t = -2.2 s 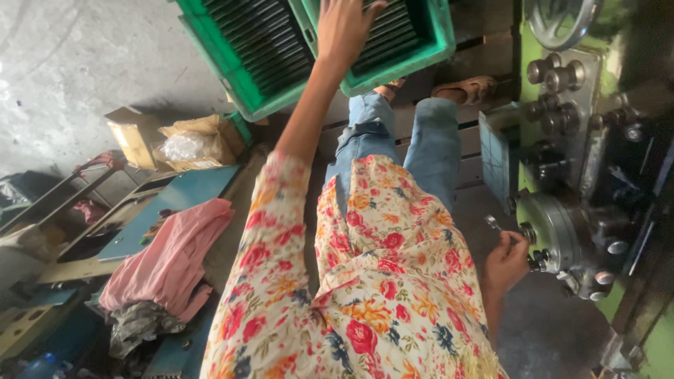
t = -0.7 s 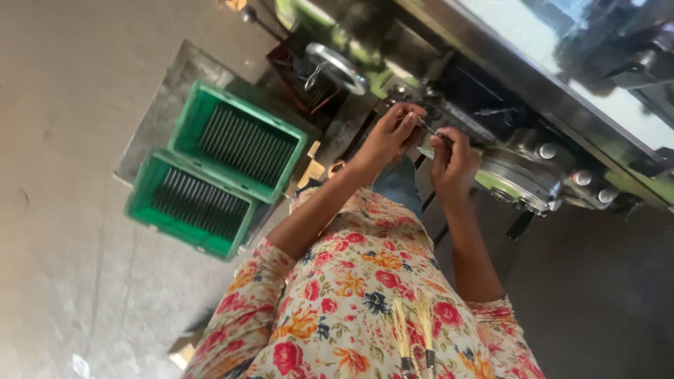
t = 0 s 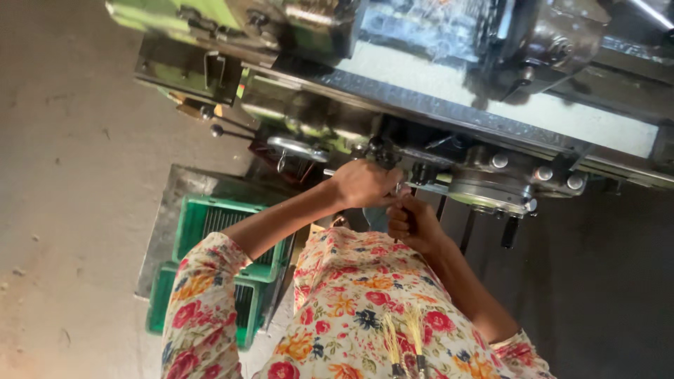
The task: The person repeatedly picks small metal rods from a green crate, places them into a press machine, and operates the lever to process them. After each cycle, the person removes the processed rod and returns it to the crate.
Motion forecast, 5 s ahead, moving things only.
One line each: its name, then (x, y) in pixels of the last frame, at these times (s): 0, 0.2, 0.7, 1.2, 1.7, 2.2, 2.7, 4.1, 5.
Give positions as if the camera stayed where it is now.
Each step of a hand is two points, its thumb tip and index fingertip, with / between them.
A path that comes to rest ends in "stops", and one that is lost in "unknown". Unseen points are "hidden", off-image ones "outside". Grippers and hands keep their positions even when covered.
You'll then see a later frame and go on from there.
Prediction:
small steel rod: (345, 175) (356, 160) (381, 163) (399, 132) (418, 121) (436, 110) (443, 39) outside outside
round metal clamp collar: (399, 187) (400, 163) (391, 121) (419, 95) (448, 62) (469, 57) outside outside outside
small metal key wrench: (408, 208) (413, 175) (411, 140) (440, 113) (485, 72) (498, 80) hidden hidden hidden
steel lever with black knob: (653, 15) (653, 15) (653, 15) (653, 15) (653, 15) (653, 15) (633, 9) (614, 19) (617, 13)
left hand: (405, 197)/(388, 179) (413, 165)/(396, 154) (408, 121)/(401, 133) (435, 102)/(425, 112) (470, 77)/(458, 95) (474, 61)/(455, 92) outside/(456, 8) outside outside
right hand: (401, 196)/(408, 208) (420, 168)/(416, 182) (420, 148)/(421, 139) (446, 121)/(449, 113) (486, 69)/(497, 78) (508, 82)/(509, 85) (654, 20)/(662, 38) (626, 55)/(640, 56) (630, 53)/(641, 52)

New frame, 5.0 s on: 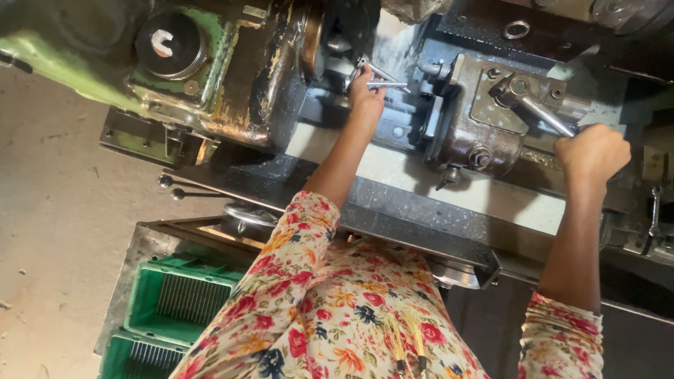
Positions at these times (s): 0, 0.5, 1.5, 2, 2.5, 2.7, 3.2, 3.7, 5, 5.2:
small steel rod: (381, 84) (384, 80) (389, 60) (388, 58) (387, 57) (387, 57) (387, 57) hidden hidden hidden
small steel rod: (385, 77) (388, 71) (387, 67) (386, 72) (360, 95) (250, 154) (278, 245) (260, 264) (265, 278) (270, 304)
round metal clamp collar: (351, 82) (353, 79) (357, 52) (356, 52) (348, 51) (348, 51) hidden hidden hidden hidden
round metal clamp collar: (362, 62) (365, 59) (352, 76) (348, 70) (343, 63) (250, 145) (279, 243) (278, 279) (255, 265) (252, 271)
small metal key wrench: hidden hidden hidden hidden hidden hidden hidden (317, 267) (266, 267) (276, 266)
steel lever with black knob: (546, 116) (548, 115) (535, 125) (548, 122) (549, 128) (549, 128) (549, 128) (549, 128) hidden hidden
left hand: (366, 51)/(365, 50) (366, 48)/(363, 50) (366, 40)/(372, 43) (357, 40)/(366, 39) (361, 51)/(364, 60) (273, 152)/(270, 146) (299, 235)/(290, 248) (293, 263)/(281, 268) (271, 252)/(279, 258) (258, 258)/(274, 271)
right hand: (570, 144)/(581, 143) (573, 141)/(581, 139) (554, 159)/(570, 161) (573, 147)/(605, 146) (470, 248)/(469, 251) (432, 225)/(437, 226) (326, 243)/(325, 245) (314, 253)/(318, 268) (261, 273)/(266, 263) (267, 268)/(272, 261)

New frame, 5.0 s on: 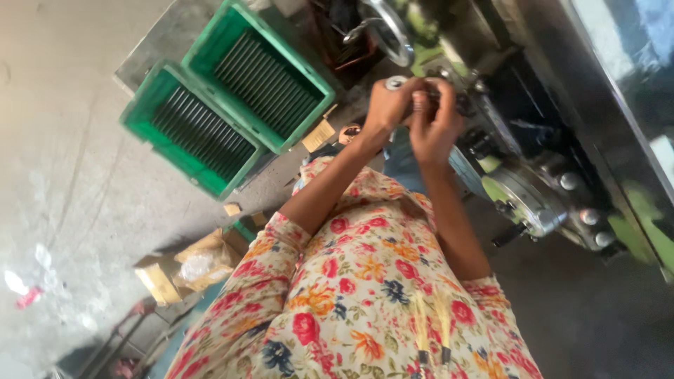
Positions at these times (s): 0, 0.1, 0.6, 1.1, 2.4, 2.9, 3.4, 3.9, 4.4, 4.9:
small steel rod: (394, 105) (394, 135) (282, 77) (301, 106) hidden hidden hidden hidden hidden hidden
small steel rod: hidden hidden hidden hidden hidden hidden (421, 157) (443, 153) (483, 150) (436, 141)
round metal clamp collar: (395, 83) (400, 86) (443, 149) (475, 194) (467, 182) (467, 107) (464, 134) (475, 128) (485, 149) (474, 114)
small metal key wrench: (428, 91) (429, 98) (490, 188) (491, 204) (484, 191) (486, 123) (480, 145) (488, 164) (499, 163) (489, 139)
left hand: (418, 80)/(420, 93) (413, 76)/(417, 102) (283, 65)/(282, 61) (295, 109)/(304, 92) unknown
right hand: (419, 94)/(428, 87) (419, 94)/(426, 89) (485, 177)/(489, 178) (486, 200)/(489, 200) (481, 185)/(483, 186) (486, 119)/(485, 121) (480, 145)/(488, 145) (487, 164)/(498, 163) (526, 169)/(501, 177) (492, 154)/(498, 145)

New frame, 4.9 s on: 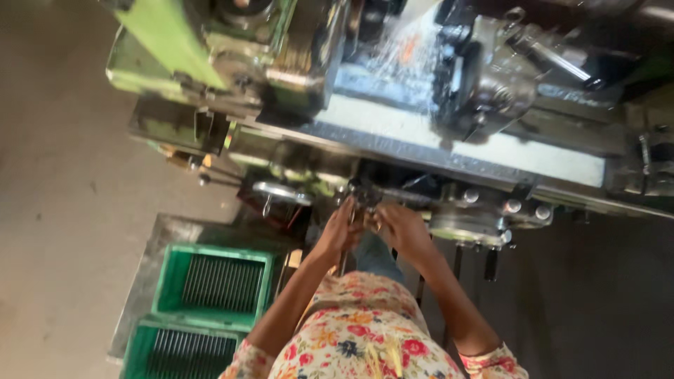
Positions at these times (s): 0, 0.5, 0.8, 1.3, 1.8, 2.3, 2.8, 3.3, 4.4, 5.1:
small steel rod: hidden hidden hidden hidden hidden hidden (412, 21) (414, 25) (410, 38) (413, 36)
small steel rod: (348, 237) (366, 200) (385, 165) (415, 118) (402, 88) (406, 78) (426, 49) (420, 41) (407, 47) (408, 43)
round metal clamp collar: (355, 207) (371, 185) (389, 148) (421, 99) (392, 52) (391, 48) (397, 36) (391, 34) (378, 50) (379, 45)
small metal key wrench: (372, 215) (392, 198) (428, 156) (457, 115) hidden hidden hidden hidden hidden hidden
steel lever with black knob: (560, 63) (560, 63) (560, 63) (560, 63) (561, 57) (553, 68) (552, 66) (544, 72) (553, 64) (554, 62)
left hand: (350, 200)/(360, 216) (390, 191)/(387, 198) (413, 152)/(409, 169) (436, 105)/(428, 124) (401, 56)/(401, 58) (410, 41)/(407, 42) (421, 13)/(414, 16) (412, 1)/(410, 10) (397, 15)/(393, 17) (395, 12)/(393, 15)
right hand: (381, 221)/(379, 215) (402, 210)/(402, 203) (423, 149)/(434, 151) (453, 113)/(458, 132) (574, 70)/(601, 73) (569, 93)/(585, 90) (570, 92)/(582, 93) (558, 101)/(573, 105) (573, 92)/(587, 91) (573, 91)/(586, 89)

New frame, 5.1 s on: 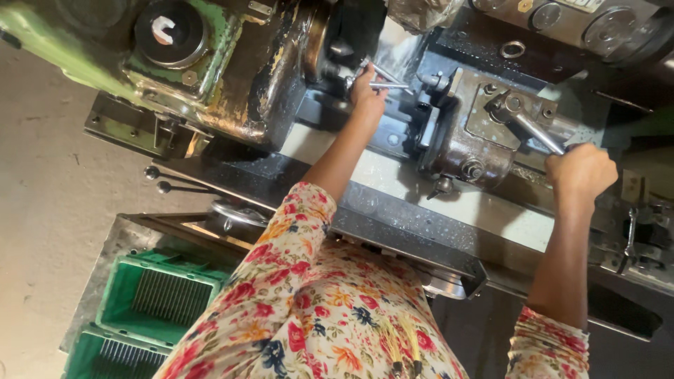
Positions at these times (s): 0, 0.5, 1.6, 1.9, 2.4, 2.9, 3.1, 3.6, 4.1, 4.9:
small steel rod: (389, 78) (383, 76) (380, 76) (380, 76) (320, 94) (295, 169) (286, 196) (265, 257) (226, 276) (176, 299)
small steel rod: (383, 85) (391, 68) (387, 67) (386, 67) (384, 68) (384, 68) (384, 68) (384, 68) hidden hidden
round metal clamp collar: (365, 63) hidden (344, 80) (346, 84) (321, 80) (190, 221) (255, 229) (266, 255) (253, 243) (343, 294)
round metal clamp collar: (350, 84) (359, 57) (354, 59) (353, 60) (351, 59) (351, 59) (351, 59) (351, 59) hidden hidden
small metal key wrench: hidden hidden hidden hidden hidden hidden hidden (297, 257) (273, 257) (368, 299)
steel lever with black knob: (538, 133) (539, 134) (520, 145) (535, 142) (537, 149) (537, 149) (537, 149) (537, 149) (537, 149) hidden
left hand: (370, 50)/(370, 52) (363, 51)/(365, 52) (362, 44)/(365, 49) (363, 46)/(366, 49) (337, 90)/(334, 91) (207, 217)/(210, 219) (270, 227)/(268, 229) (283, 254)/(276, 255) (261, 238)/(262, 238) (178, 298)/(172, 288)
right hand: (558, 162)/(573, 161) (563, 163)/(578, 164) (529, 179)/(541, 184) (549, 167)/(561, 168) (545, 316)/(544, 313) (402, 247)/(406, 237) (322, 250)/(323, 238) (305, 250)/(295, 255) (259, 256)/(272, 260) (359, 293)/(366, 293)

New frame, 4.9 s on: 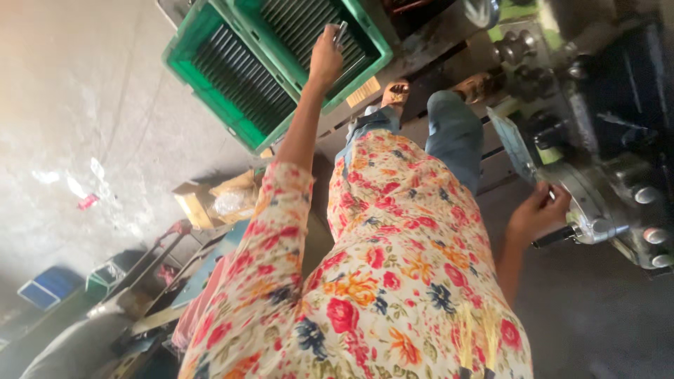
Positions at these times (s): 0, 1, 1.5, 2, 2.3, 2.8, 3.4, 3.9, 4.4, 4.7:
small steel rod: hidden hidden hidden hidden (386, 34) (504, 113) (503, 138) (545, 154) (503, 84) (452, 127)
round metal clamp collar: (530, 168) (529, 167) (537, 179) (514, 175) (520, 158) (537, 112) (547, 119) (560, 154) (517, 111) (497, 91)
small metal key wrench: (548, 191) (546, 180) (560, 192) (534, 188) (531, 142) (550, 136) (554, 162) (541, 146) (530, 133) (524, 125)
left hand: (343, 35)/(344, 17) (290, 68)/(280, 48) unknown
right hand: (545, 179)/(548, 184) (539, 174)/(547, 180) (555, 187)/(560, 191) (525, 179)/(531, 181) (524, 130)/(530, 135) (547, 132)/(553, 133) (545, 155)/(563, 160) (558, 170)/(542, 174) (573, 141)/(556, 137) (522, 129)/(536, 120)

